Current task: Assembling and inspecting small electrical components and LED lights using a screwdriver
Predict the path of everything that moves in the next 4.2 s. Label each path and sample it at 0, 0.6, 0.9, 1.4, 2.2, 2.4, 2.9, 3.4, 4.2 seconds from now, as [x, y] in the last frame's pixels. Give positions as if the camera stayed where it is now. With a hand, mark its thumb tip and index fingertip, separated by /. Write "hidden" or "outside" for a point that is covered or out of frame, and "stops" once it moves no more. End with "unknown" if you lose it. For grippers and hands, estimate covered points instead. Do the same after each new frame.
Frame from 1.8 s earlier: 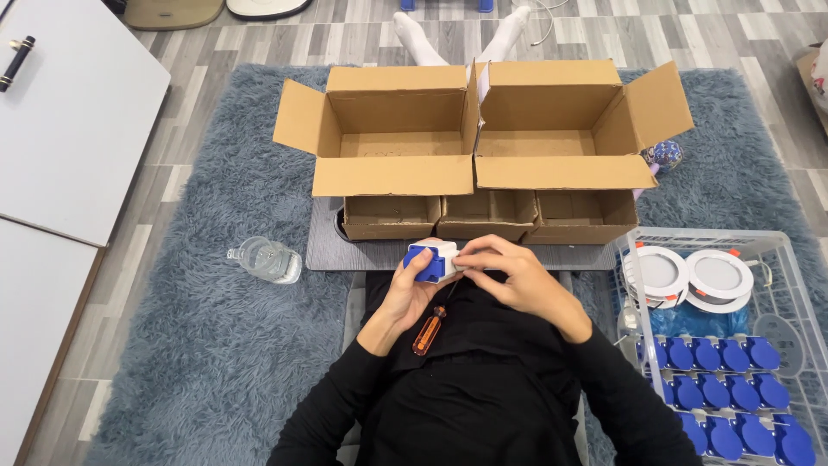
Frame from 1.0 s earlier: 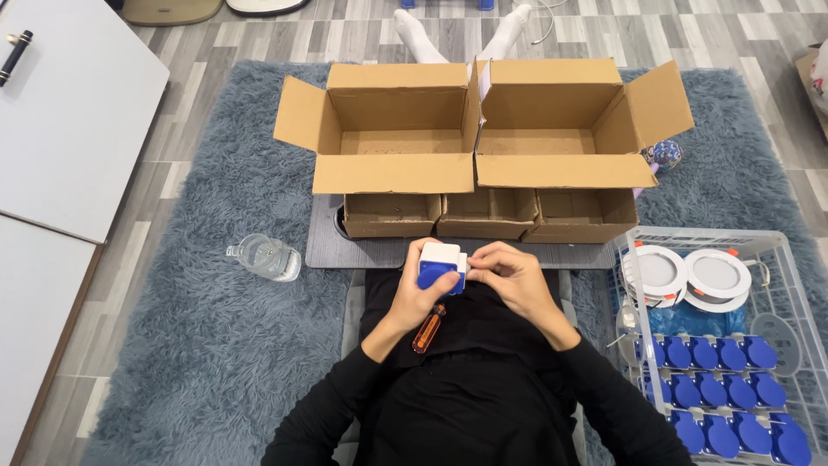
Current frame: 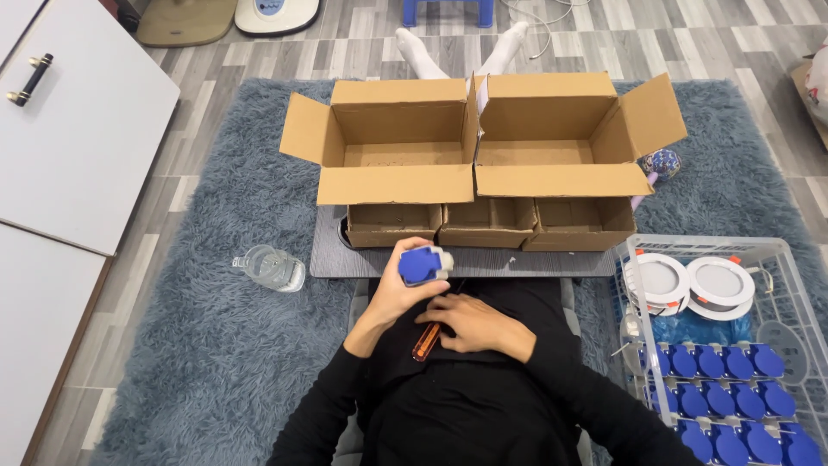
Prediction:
blue and white electrical socket: [423, 265] [436, 262] [445, 264] stops
orange-handled screwdriver: [428, 338] [479, 279] [450, 205] [394, 203] [394, 201] [389, 201] [447, 179] [474, 177] [487, 180]
left hand: [443, 283]/[425, 242] [450, 282]/[432, 247] [459, 285]/[440, 250] [460, 285]/[439, 249] [457, 279]/[431, 246] [456, 278]/[428, 245] [399, 227]/[384, 203] [396, 224]/[398, 211] [398, 235]/[398, 227]
right hand: [444, 339]/[426, 325] [493, 298]/[498, 268] [506, 210]/[548, 180] [427, 208]/[435, 175] [427, 204]/[436, 181] [430, 205]/[439, 181] [503, 177]/[536, 149] [517, 174]/[553, 147] [528, 184]/[569, 153]

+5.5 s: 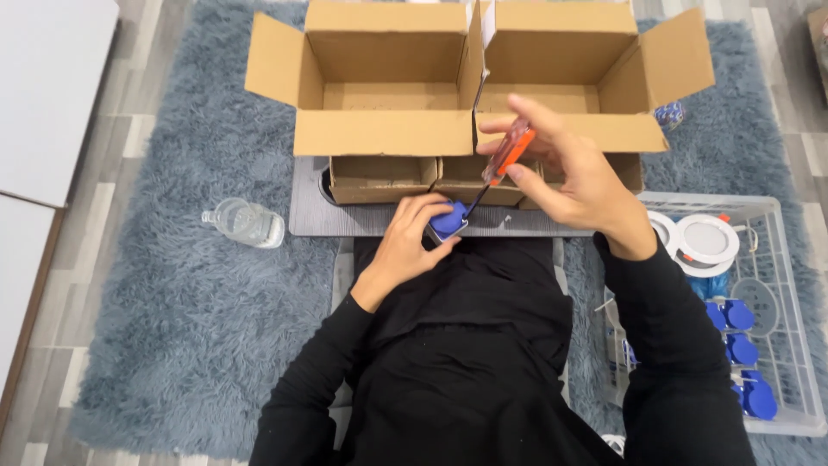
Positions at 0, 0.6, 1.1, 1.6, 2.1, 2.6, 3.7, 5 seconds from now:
orange-handled screwdriver: [507, 155] [497, 155] [491, 158] stops
right hand: [510, 175]/[512, 102] [468, 172]/[474, 107] [473, 175]/[468, 118] [503, 170]/[464, 112] [458, 173]/[455, 113] [471, 175]/[460, 123] [466, 171]/[455, 122] [456, 173]/[457, 123]

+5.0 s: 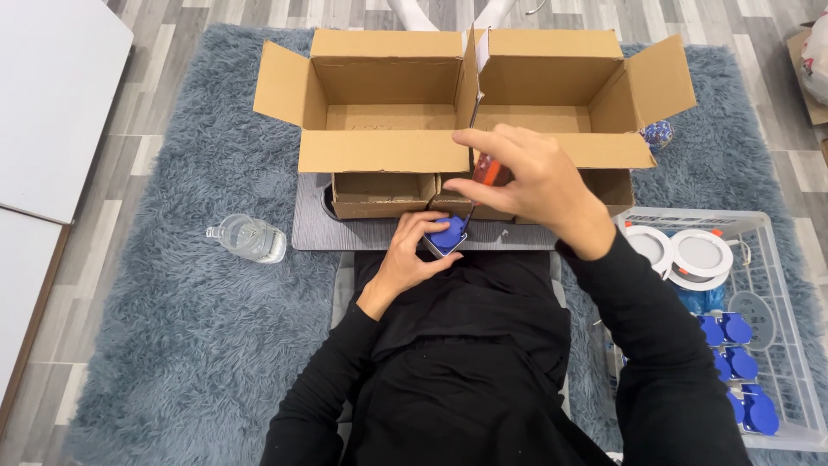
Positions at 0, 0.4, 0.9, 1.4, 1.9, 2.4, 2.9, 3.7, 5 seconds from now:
orange-handled screwdriver: [485, 172] [482, 184] [480, 178] [482, 181] [484, 182] [469, 168] [444, 171] [527, 184] [564, 264]
small metal screw: hidden hidden hidden hidden hidden hidden [379, 156] [379, 171] [411, 255]
left hand: [460, 256]/[449, 224] [459, 256]/[448, 225] [461, 257]/[450, 226] [460, 257]/[449, 226] [459, 254]/[448, 223] [457, 253]/[446, 220] [457, 240]/[447, 213] [434, 254]/[414, 227] [407, 257]/[406, 254]
right hand: [453, 182]/[454, 135] [488, 186]/[449, 134] [455, 187]/[452, 136] [475, 197]/[452, 150] [472, 197]/[466, 142] [456, 180]/[480, 148] [436, 185]/[458, 181] [530, 186]/[562, 171] [578, 264]/[606, 253]

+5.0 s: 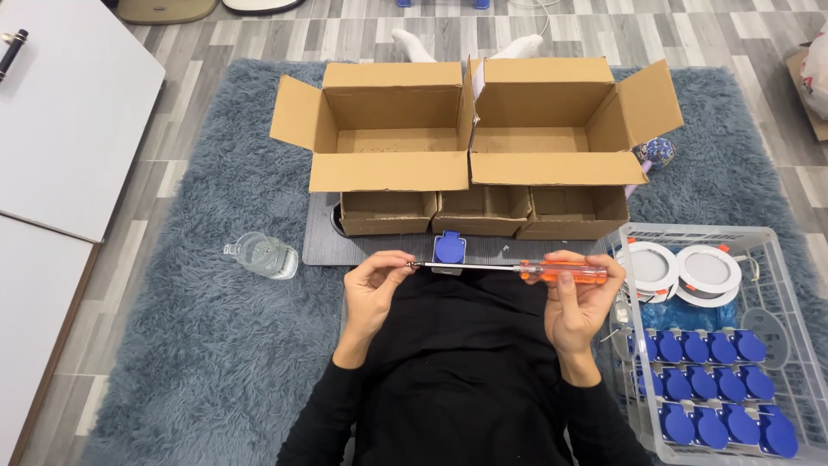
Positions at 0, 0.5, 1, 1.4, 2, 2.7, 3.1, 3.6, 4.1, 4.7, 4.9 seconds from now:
orange-handled screwdriver: [556, 272] [546, 278] [571, 245] [564, 227] [495, 235] [490, 225] [489, 228] [489, 232] [473, 232] stops
small metal screw: [411, 264] [413, 267] [447, 289] [457, 266] [449, 268] hidden hidden hidden hidden hidden hidden
left hand: [409, 266]/[408, 263] [407, 270]/[406, 263] [434, 287]/[429, 259] [458, 285]/[446, 249] [461, 277]/[446, 249] stops
right hand: [569, 272]/[595, 261] [547, 281]/[581, 271] [562, 254]/[613, 213] [553, 236]/[595, 196] [499, 252]/[499, 200] [491, 238]/[472, 185] [460, 226]/[469, 189] [482, 243]/[466, 197] [464, 244]/[449, 197] [449, 235]/[451, 192] [476, 242]/[448, 194]

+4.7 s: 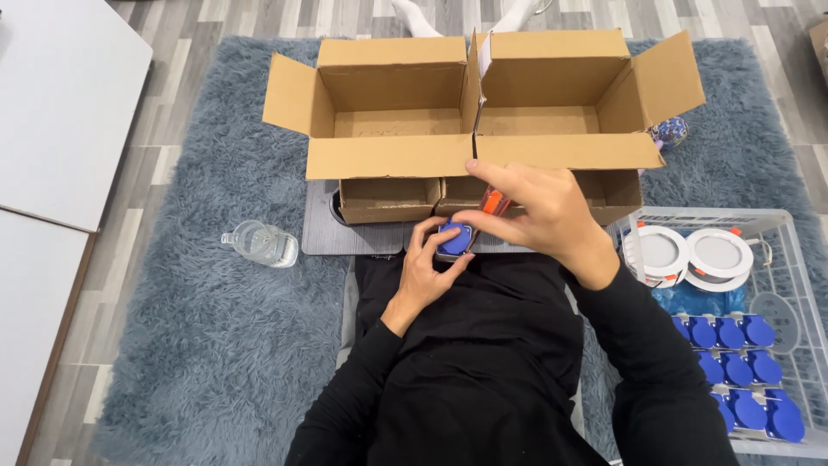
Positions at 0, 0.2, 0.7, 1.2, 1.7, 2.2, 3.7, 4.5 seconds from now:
orange-handled screwdriver: [494, 203] [490, 205] [488, 205] [490, 201] [489, 201] [499, 207] [471, 189] [524, 177]
left hand: [471, 256]/[458, 229] [470, 256]/[458, 230] [471, 255]/[458, 228] [471, 255]/[457, 226] [471, 253]/[456, 223] [468, 254]/[458, 227] [472, 254]/[459, 228] [455, 259]/[442, 224]
right hand: [463, 209]/[465, 163] [491, 215]/[463, 165] [460, 207]/[460, 173] [485, 218]/[464, 172] [490, 218]/[459, 161] [466, 209]/[465, 168] [463, 192]/[474, 160] [524, 176]/[547, 149]

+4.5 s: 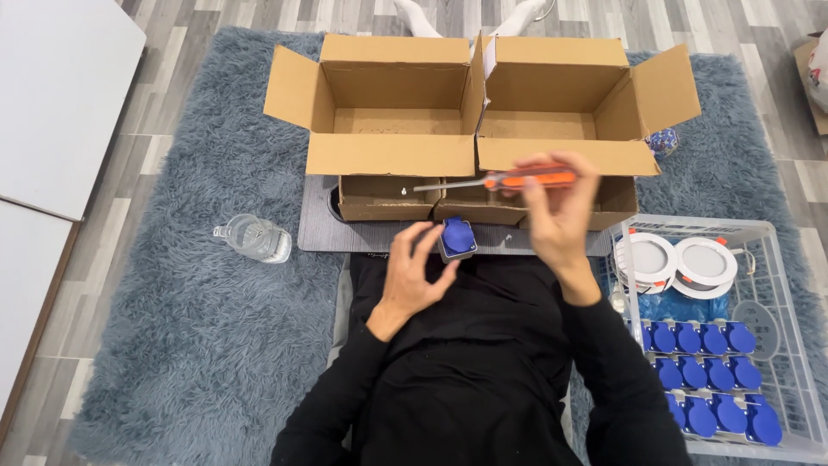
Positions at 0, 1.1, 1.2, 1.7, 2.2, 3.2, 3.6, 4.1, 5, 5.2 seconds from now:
orange-handled screwdriver: [527, 180] [559, 228] [558, 230] [551, 250] [541, 276] [479, 272] [408, 233] [433, 209] [454, 209] [454, 215]
small metal screw: [404, 192] [409, 237] [409, 238] [402, 242] [399, 243] [428, 267] [442, 279] hidden hidden hidden
left hand: [453, 261]/[441, 225] [393, 240]/[401, 232] [394, 240]/[402, 233] [389, 242]/[397, 233] [389, 243]/[397, 234] [460, 288]/[477, 264] [425, 250]/[401, 203] [447, 221]/[427, 177] [470, 222]/[472, 187] [457, 215]/[475, 185]
right hand: [527, 179]/[550, 154] [574, 225]/[599, 206] [572, 227]/[597, 209] [562, 255]/[591, 245] [539, 282]/[567, 282] [457, 287]/[474, 246] [461, 265]/[477, 233] [443, 262]/[459, 239] stops

